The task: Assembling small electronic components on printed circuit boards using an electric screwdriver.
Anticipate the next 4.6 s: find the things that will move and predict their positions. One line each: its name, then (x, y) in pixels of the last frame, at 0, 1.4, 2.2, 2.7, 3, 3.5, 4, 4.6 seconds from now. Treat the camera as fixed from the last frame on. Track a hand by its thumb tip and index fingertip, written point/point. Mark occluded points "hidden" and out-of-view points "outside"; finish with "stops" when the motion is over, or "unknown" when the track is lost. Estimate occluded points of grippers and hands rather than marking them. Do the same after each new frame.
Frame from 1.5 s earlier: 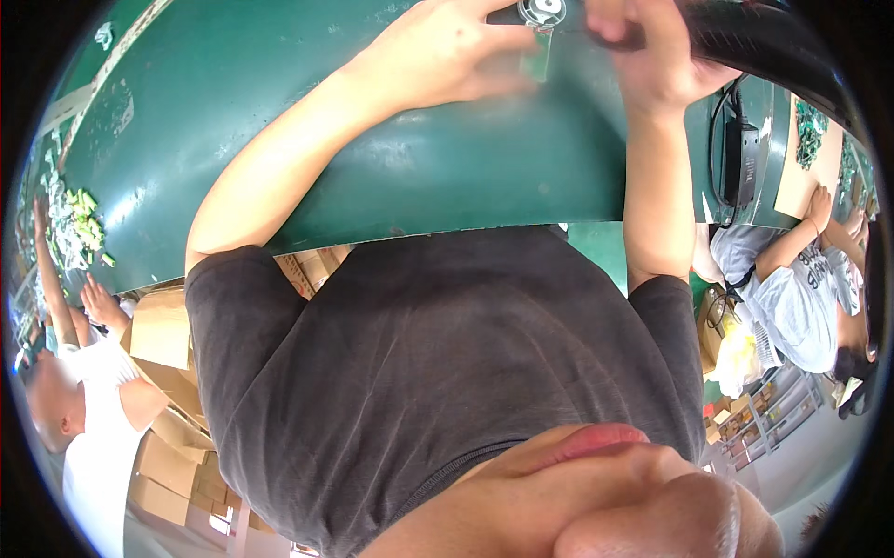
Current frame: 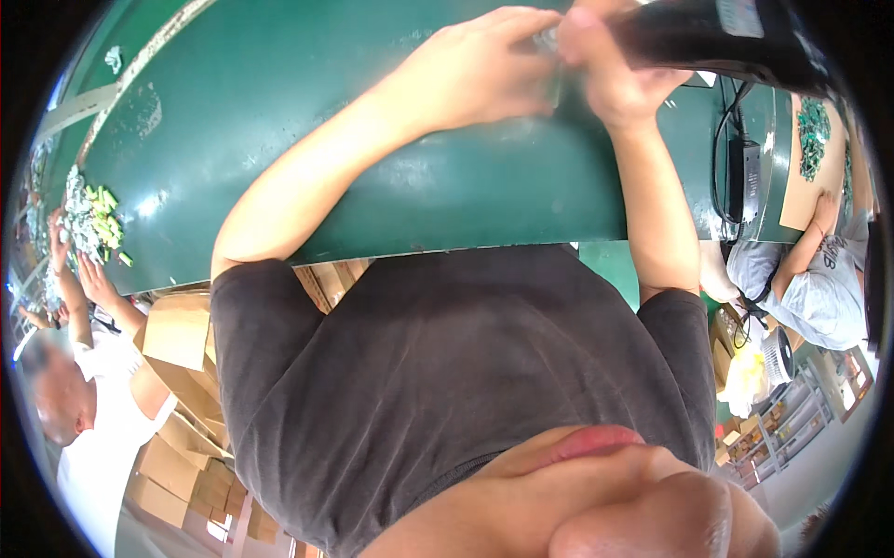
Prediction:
black electric screwdriver: (691, 35) outside outside outside outside outside outside (673, 7)
left hand: (543, 102)/(545, 70) outside outside outside outside outside outside outside
right hand: (574, 16)/outside (550, 17)/outside (541, 18)/outside (530, 23)/(552, 19) (537, 18)/outside (538, 17)/outside (536, 8)/outside (568, 18)/outside

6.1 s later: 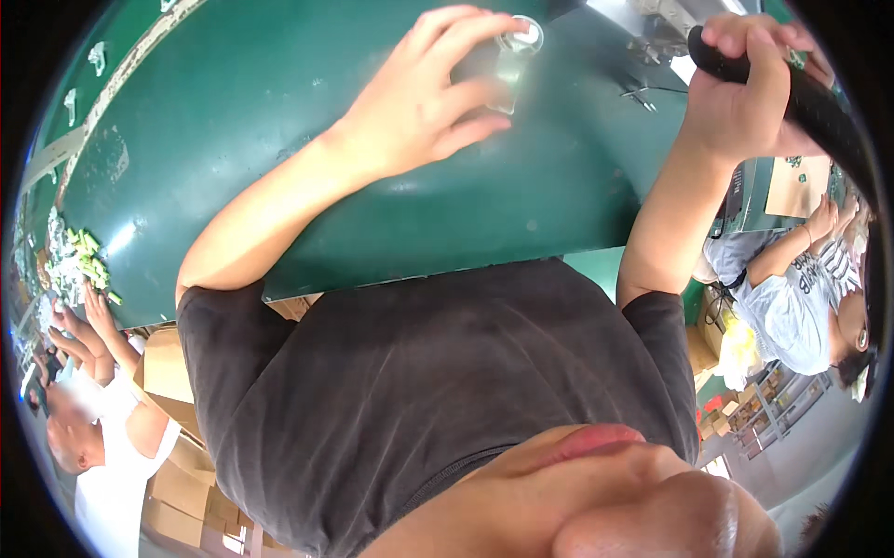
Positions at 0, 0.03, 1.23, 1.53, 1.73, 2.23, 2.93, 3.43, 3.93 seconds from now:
black electric screwdriver: (803, 98) (797, 90) (659, 52) (658, 55) (658, 57) (639, 38) (642, 31) (650, 11) (731, 68)
clear plastic housing with circuit board: (513, 61) (512, 61) (489, 76) (487, 76) (484, 77) (485, 78) (491, 75) hidden hidden
left hand: (496, 116)/(498, 94) (499, 114)/(502, 86) (506, 119)/(515, 85) (507, 116)/(513, 85) (510, 118)/(512, 85) (509, 117)/(516, 92) (501, 116)/(509, 91) outside unknown

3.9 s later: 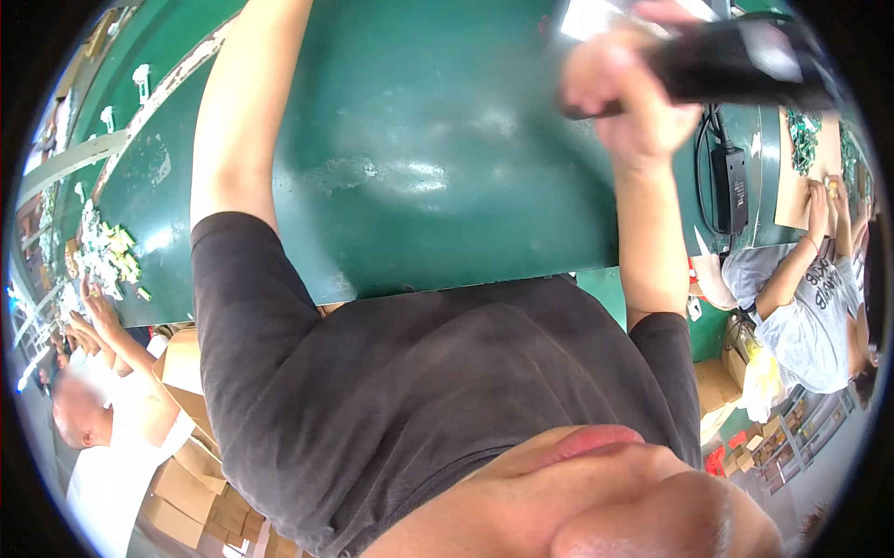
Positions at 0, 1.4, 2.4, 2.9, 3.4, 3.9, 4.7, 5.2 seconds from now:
black electric screwdriver: (698, 64) (626, 54) (608, 64) (598, 70) (630, 75) (620, 32) (761, 59) (678, 71)
clear plastic housing with circuit board: hidden (488, 98) (472, 98) (459, 104) (457, 99) hidden hidden hidden
left hand: outside (507, 145)/(510, 117) (505, 125)/(520, 70) (506, 125)/(522, 46) (511, 122)/(522, 49) outside (498, 137)/(499, 122) (503, 141)/(502, 114)
right hand: (602, 45)/(615, 10) (555, 43)/outside unknown

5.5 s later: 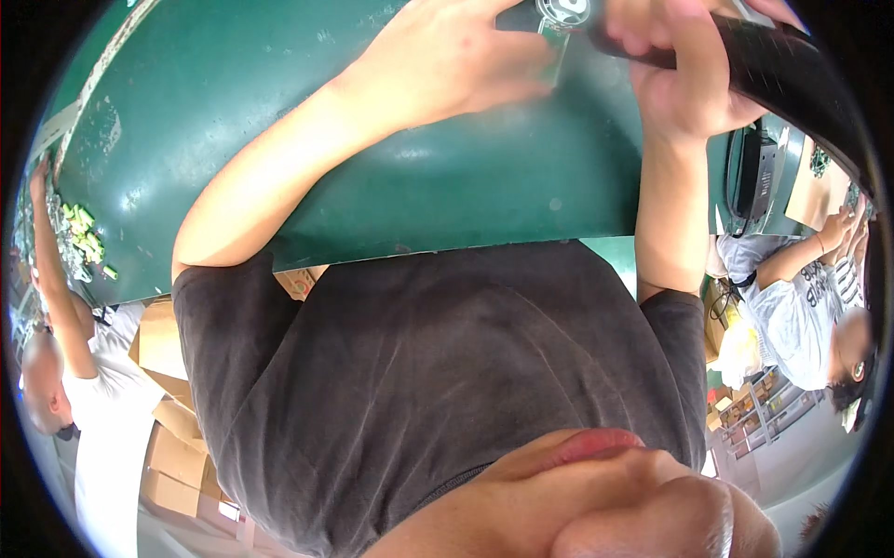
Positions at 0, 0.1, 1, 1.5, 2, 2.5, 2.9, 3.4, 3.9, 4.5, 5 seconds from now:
black electric screwdriver: (765, 67) (757, 63) (811, 117) (739, 61) (734, 55) outside (735, 18) (851, 170) (824, 130) (775, 82) (740, 39)
clear plastic housing with circuit board: (557, 33) (556, 32) (510, 45) (505, 44) (526, 10) hidden hidden hidden hidden hidden hidden
left hand: (538, 83)/(542, 52) (540, 82)/(544, 49) (536, 55)/outside stops

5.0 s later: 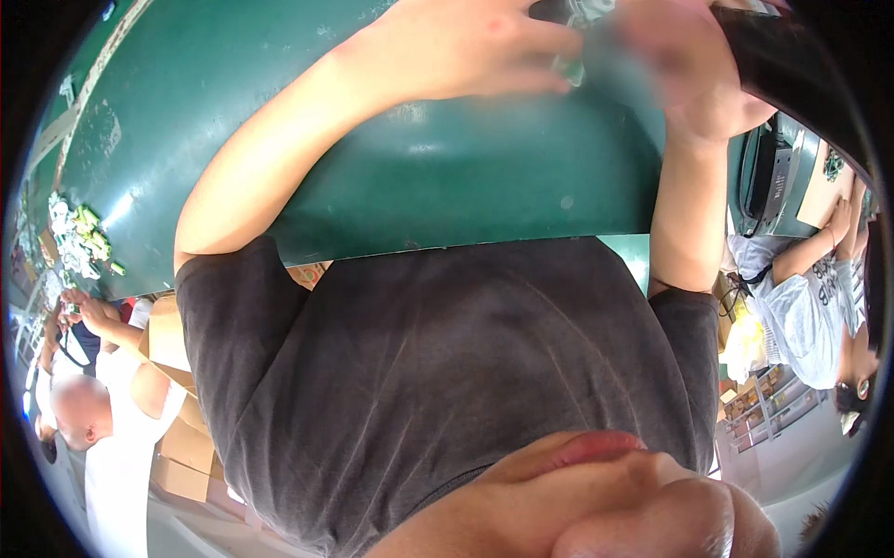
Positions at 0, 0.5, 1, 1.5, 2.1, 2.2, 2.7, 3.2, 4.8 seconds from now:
black electric screwdriver: (775, 59) hidden (840, 133) (773, 75) (806, 114) (828, 126) (769, 27) hidden (755, 66)
clear plastic housing with circuit board: (576, 36) (564, 28) (572, 8) (569, 11) outside outside hidden hidden hidden
clear plastic housing with circuit board: hidden hidden hidden hidden hidden hidden hidden outside (552, 21)
left hand: (559, 81)/(571, 47) (559, 78)/(577, 35) (563, 45)/outside (561, 47)/outside (555, 29)/outside outside unknown

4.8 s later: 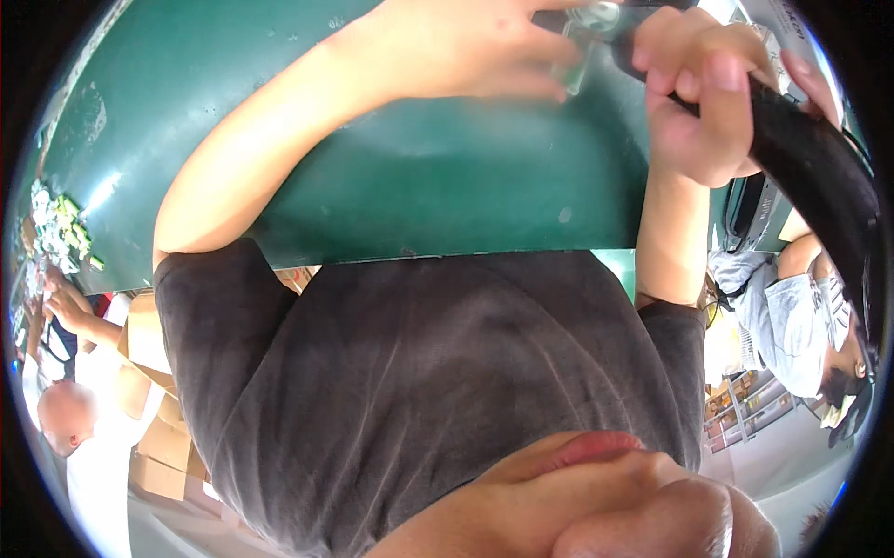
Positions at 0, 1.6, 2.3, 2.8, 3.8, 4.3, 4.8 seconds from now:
black electric screwdriver: (789, 146) (805, 174) (777, 147) (815, 169) (760, 49) (796, 108) (824, 184)
clear plastic housing with circuit board: (584, 45) (594, 55) (594, 54) (603, 21) hidden hidden hidden
clear plastic housing with circuit board: hidden hidden hidden hidden hidden (615, 44) (595, 64)
left hand: (554, 89)/(564, 55) (578, 72)/(619, 38) (585, 75)/(616, 43) (591, 66)/(626, 25) unknown

